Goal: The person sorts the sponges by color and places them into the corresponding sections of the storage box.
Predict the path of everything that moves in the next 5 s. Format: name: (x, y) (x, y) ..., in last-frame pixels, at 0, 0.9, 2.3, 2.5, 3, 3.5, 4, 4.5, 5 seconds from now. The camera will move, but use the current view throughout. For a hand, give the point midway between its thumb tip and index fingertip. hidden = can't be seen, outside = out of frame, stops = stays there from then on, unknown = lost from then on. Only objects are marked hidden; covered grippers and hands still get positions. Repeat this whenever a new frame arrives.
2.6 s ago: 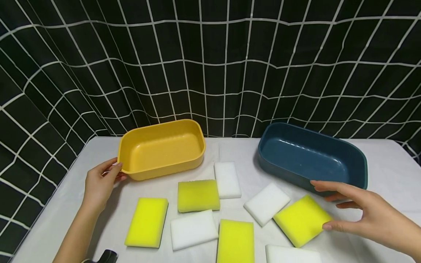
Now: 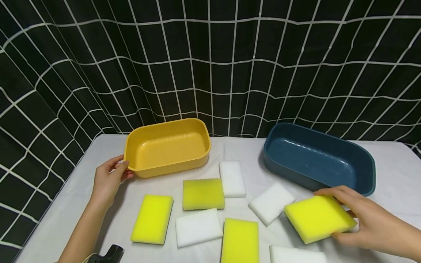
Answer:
yellow sponge: (320, 218) (297, 193) (262, 166) (257, 164) (243, 155) (231, 148) (222, 141) (212, 138) (201, 134)
right hand: (320, 209) (302, 188) (270, 166) (266, 163) (253, 154) (243, 148) (236, 142) (227, 138) (218, 135)

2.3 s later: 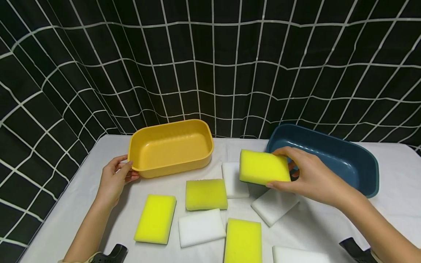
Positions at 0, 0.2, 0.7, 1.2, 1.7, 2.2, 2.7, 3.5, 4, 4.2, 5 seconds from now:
yellow sponge: (264, 167) (260, 165) (246, 156) (234, 148) (225, 142) (215, 139) (204, 135) (194, 131) (189, 137) (188, 140) (187, 148)
right hand: (273, 167) (269, 164) (256, 155) (246, 149) (239, 143) (229, 139) (220, 136) (213, 131) (208, 136) stops

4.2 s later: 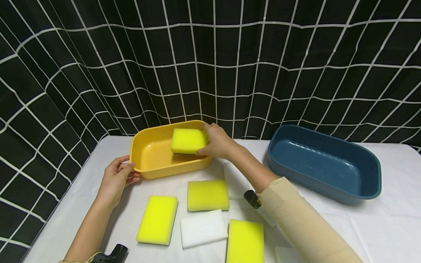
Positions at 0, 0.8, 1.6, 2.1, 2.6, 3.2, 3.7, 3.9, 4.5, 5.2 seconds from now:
yellow sponge: (189, 141) (188, 149) stops
yellow sponge: (245, 242) (245, 242) (245, 242) (245, 242) (245, 242) (245, 242) (247, 244) (246, 245) (244, 242) (253, 236)
right hand: (208, 139) (209, 140) (216, 153) (226, 178) (243, 198) (249, 217) (252, 229) (255, 234) (256, 227) (265, 221)

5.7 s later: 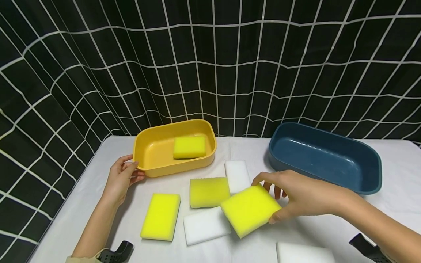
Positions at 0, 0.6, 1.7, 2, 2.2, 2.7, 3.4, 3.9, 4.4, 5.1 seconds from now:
yellow sponge: (251, 210) (241, 174) (204, 145) (195, 143) (187, 143) (170, 143) (160, 146) stops
right hand: (265, 199) (257, 172) (225, 146) (216, 143) (208, 143) (193, 141) (183, 143) (190, 148) (200, 162) (213, 176)

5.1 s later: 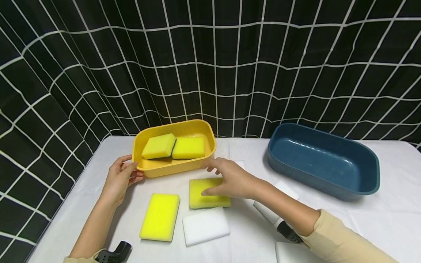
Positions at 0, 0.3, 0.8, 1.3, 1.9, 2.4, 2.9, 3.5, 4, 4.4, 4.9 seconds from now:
dull yellow sponge: (209, 193) (209, 193) (208, 193) (206, 189) (205, 185) (201, 178) (196, 167) (194, 147) (192, 140) (190, 138) (190, 144)
right hand: (212, 177) (215, 181) (217, 186) (215, 182) (212, 178) (212, 172) (207, 161) (207, 142) (205, 135) stops

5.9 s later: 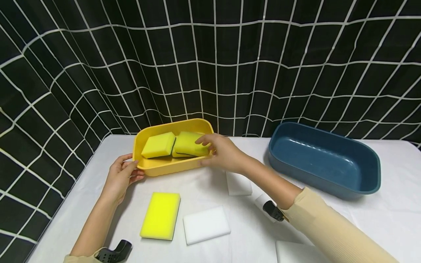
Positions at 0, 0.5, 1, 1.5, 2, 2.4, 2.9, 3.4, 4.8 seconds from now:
yellow sponge: (160, 216) (160, 216) (160, 216) (160, 216) (160, 216) (158, 214) (160, 212) (171, 202) (186, 172)
right hand: (208, 151) (197, 169) (185, 186) (180, 197) (179, 198) (181, 196) (184, 194) (193, 188) (209, 165)

